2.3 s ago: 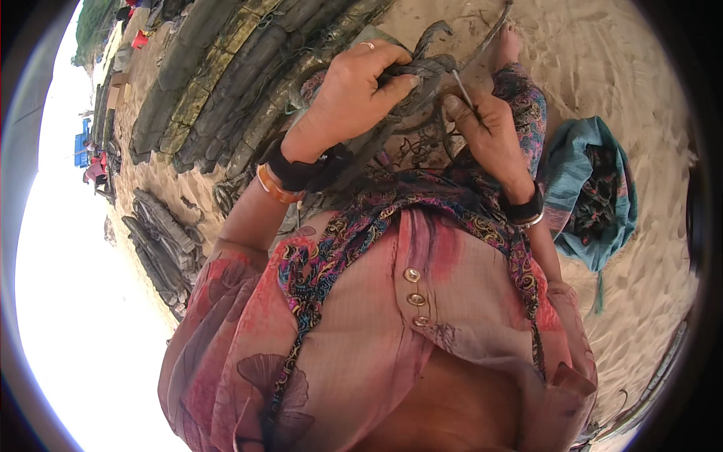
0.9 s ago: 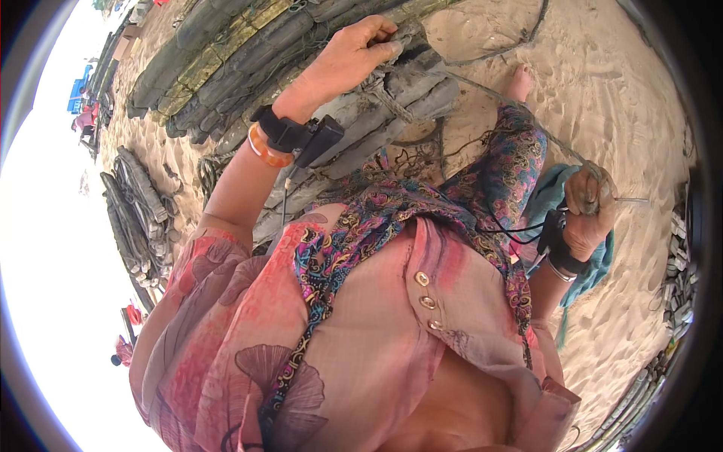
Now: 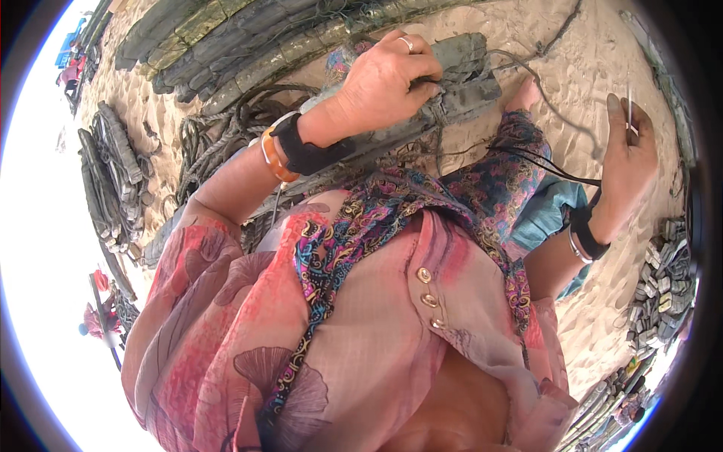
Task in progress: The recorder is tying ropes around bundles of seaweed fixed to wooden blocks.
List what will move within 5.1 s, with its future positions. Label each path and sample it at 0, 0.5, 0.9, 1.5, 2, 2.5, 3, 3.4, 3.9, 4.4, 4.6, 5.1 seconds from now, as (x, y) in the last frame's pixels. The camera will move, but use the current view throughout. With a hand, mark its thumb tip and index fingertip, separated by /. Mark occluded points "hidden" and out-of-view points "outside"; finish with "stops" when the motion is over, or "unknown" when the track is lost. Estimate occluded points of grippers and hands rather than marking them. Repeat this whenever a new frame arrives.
long grey wrapped block: (367, 141) (367, 141) (365, 137) (361, 128) (358, 129) (354, 134) (355, 129) (351, 129) (349, 131) (346, 130) stops
small metal knife: (629, 110) (473, 125) (462, 96) (458, 89) (507, 92) (458, 116) (501, 107) (507, 120) stops
left hand: (427, 85)/(433, 74) (431, 95)/(437, 83) (421, 86)/(432, 77) (423, 68)/(434, 63) (421, 64)/(435, 62) (427, 68)/(438, 65) (428, 69)/(441, 70) (442, 79)/(462, 84) (419, 71)/(465, 84) (448, 61)/(464, 67) (433, 41)/(437, 46) (455, 42)/(517, 50)
right hand: (615, 103)/(617, 103) (458, 118)/(463, 112) (440, 103)/(443, 104) (434, 92)/(448, 96) (488, 84)/(485, 63) (477, 105)/(476, 90) (470, 102)/(482, 92) (467, 112)/(481, 103) stops

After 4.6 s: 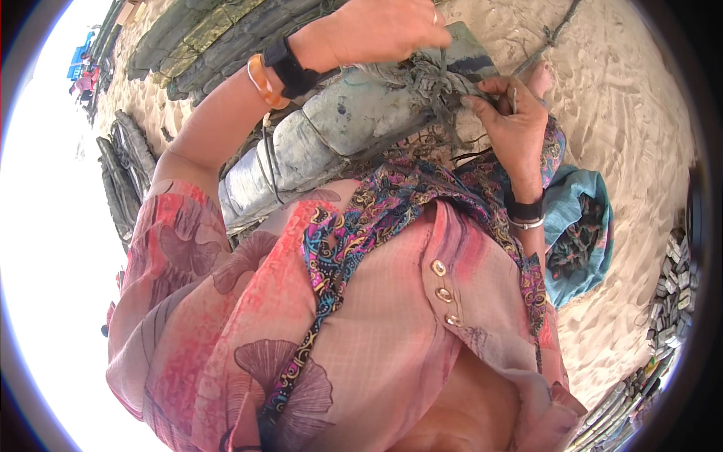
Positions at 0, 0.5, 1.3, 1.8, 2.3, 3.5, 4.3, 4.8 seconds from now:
long grey wrapped block: (348, 124) (347, 123) (354, 121) (354, 119) (349, 124) (354, 114) (363, 131) (370, 136)
small metal knife: (515, 101) (512, 104) (471, 97) (462, 114) (454, 103) (489, 126) (512, 83) (524, 57)
thick knotted grey rope: (435, 84) (442, 89) (437, 79) (441, 67) (453, 74) (435, 69) (462, 73) (460, 88)
left hand: (428, 28)/(432, 34) (447, 26)/(510, 27) (439, 21)/(441, 29) (437, 11)/(444, 19) (462, 43)/(458, 45) outside (439, 93)/(450, 60) (443, 102)/(454, 68)
right hand: (471, 98)/(484, 88) (469, 102)/(483, 91) (471, 86)/(471, 69) (450, 90)/(460, 61) (459, 90)/(460, 66) (471, 98)/(486, 84) (534, 61)/(527, 35) (514, 60)/(518, 40)

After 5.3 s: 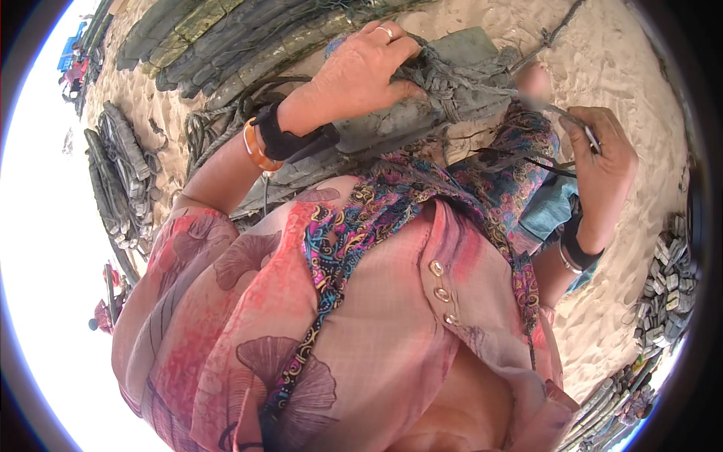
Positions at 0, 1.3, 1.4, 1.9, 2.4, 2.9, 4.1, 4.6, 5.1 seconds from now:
long grey wrapped block: (364, 133) (356, 135) (357, 136) (356, 135) (358, 133) (357, 128) (355, 125) stops
small metal knife: (592, 139) (480, 110) (469, 105) (472, 109) (423, 105) (489, 117) (472, 86) (473, 91) (479, 92)
left hand: (409, 92)/(417, 50) (423, 96)/(427, 71) (423, 95)/(429, 71) (421, 96)/(426, 72) (421, 82)/(429, 75) (419, 72)/(418, 65) (400, 49)/(417, 39) (372, 27)/(390, 18) (408, 61)/(434, 61)
right hand: (572, 119)/(578, 110) (463, 107)/(469, 100) (464, 99)/(470, 97) (464, 109)/(470, 94) (446, 93)/(450, 86) (475, 119)/(475, 101) (463, 87)/(473, 75) stops

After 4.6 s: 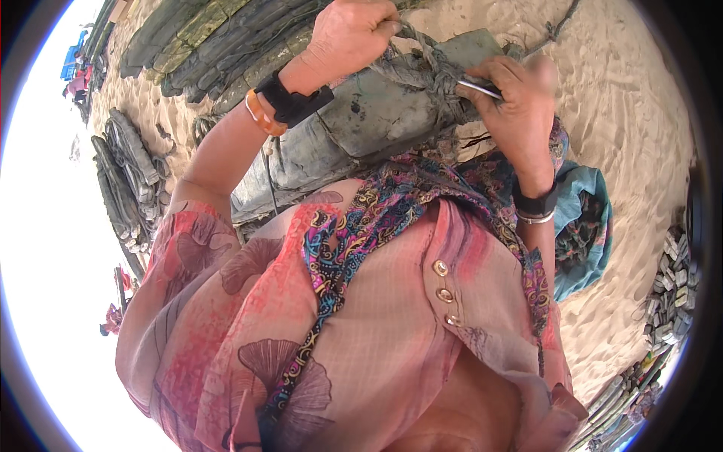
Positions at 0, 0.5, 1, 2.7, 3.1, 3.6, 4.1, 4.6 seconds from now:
small metal knife: (480, 89) (486, 90) (484, 88) (505, 69) (510, 93) (501, 91) (503, 114) (501, 113)
thick knotted grey rope: (438, 75) (443, 86) (443, 83) (445, 62) (442, 77) (440, 74) (450, 91) (450, 92)
left hand: (375, 27)/(393, 17) (413, 60)/(439, 60) (412, 46)/(432, 43) (422, 36)/(425, 33) (415, 13)/(412, 10) (323, 6)/outside (411, 93)/(430, 64) (409, 96)/(429, 69)
right hand: (469, 89)/(480, 74) (470, 90)/(479, 74) (467, 84)/(475, 70) (476, 74)/(483, 58) (479, 95)/(490, 81) (467, 84)/(478, 68) (475, 99)/(484, 81) (476, 99)/(484, 82)

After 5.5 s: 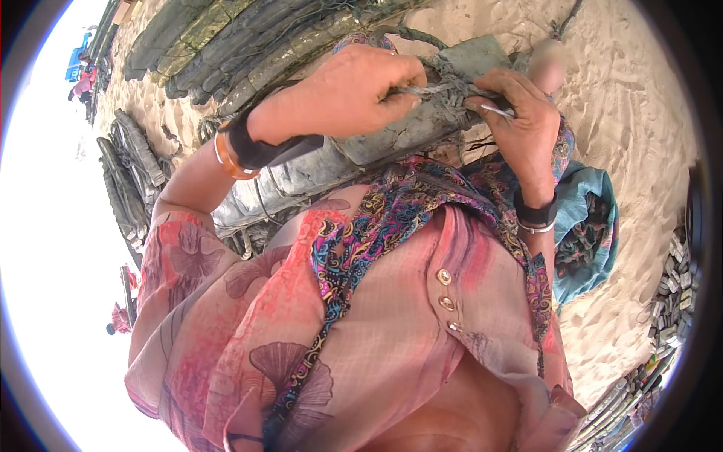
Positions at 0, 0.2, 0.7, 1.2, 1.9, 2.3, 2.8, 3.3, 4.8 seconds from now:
long grey wrapped block: (361, 145) (359, 133) (354, 132) (373, 149) (376, 147) (376, 148) (376, 152) (379, 150) (376, 138)
small metal knife: (497, 112) (494, 108) (497, 119) (481, 108) (492, 97) (457, 69) (456, 64) (469, 58) (543, 17)
thick knotted grey rope: (454, 93) (450, 90) (447, 94) (451, 89) (457, 97) (457, 95) (455, 96) (456, 88) (455, 70)
thin grey rope piece: (420, 90) (397, 58) (237, 53) hidden hidden hidden hidden hidden hidden
left hand: (393, 98)/(413, 79) (400, 83)/(431, 44) (201, 77)/(215, 39) (425, 98)/(437, 85) (430, 95)/(435, 86) (430, 96)/(431, 82) (429, 96)/(440, 86) (420, 100)/(423, 91) (417, 88)/(419, 72)
right hand: (478, 98)/(485, 83) (475, 97)/(482, 82) (474, 106)/(487, 91) (481, 103)/(477, 84) (504, 80)/(497, 70) (480, 73)/(474, 70) (474, 79)/(484, 72) (485, 66)/(486, 53) (533, 30)/(530, 22)

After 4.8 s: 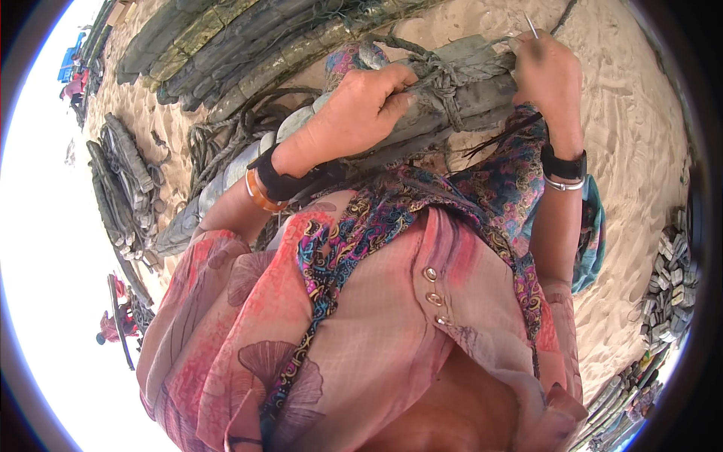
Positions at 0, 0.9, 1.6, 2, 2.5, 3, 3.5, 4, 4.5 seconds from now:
small metal knife: (532, 29) (605, 32) (610, 91) (473, 93) (516, 40) (507, 80) (493, 131) (525, 105) (569, 70)
thick knotted grey rope: (445, 81) (444, 82) (455, 98) (453, 104) (450, 102) (456, 106) (447, 104) (456, 102) (464, 85)
thin grey rope piece: (497, 43) (566, 32) (566, 58) (564, 84) (498, 49) (494, 28) hidden hidden hidden
left hand: (408, 98)/(410, 83) (388, 113)/(397, 93) (441, 92)/(450, 80) (439, 98)/(440, 87) (436, 90)/(443, 79) (433, 98)/(445, 88) (432, 99)/(416, 87) (444, 93)/(455, 76) (458, 117)/(458, 99)
right hand: (522, 42)/(519, 34) (598, 42)/(594, 39) (584, 71)/(578, 72) (492, 76)/(475, 54) (538, 52)/(537, 46) (571, 4)/outside (479, 112)/(479, 84) (486, 101)/(485, 93) (488, 85)/(463, 69)

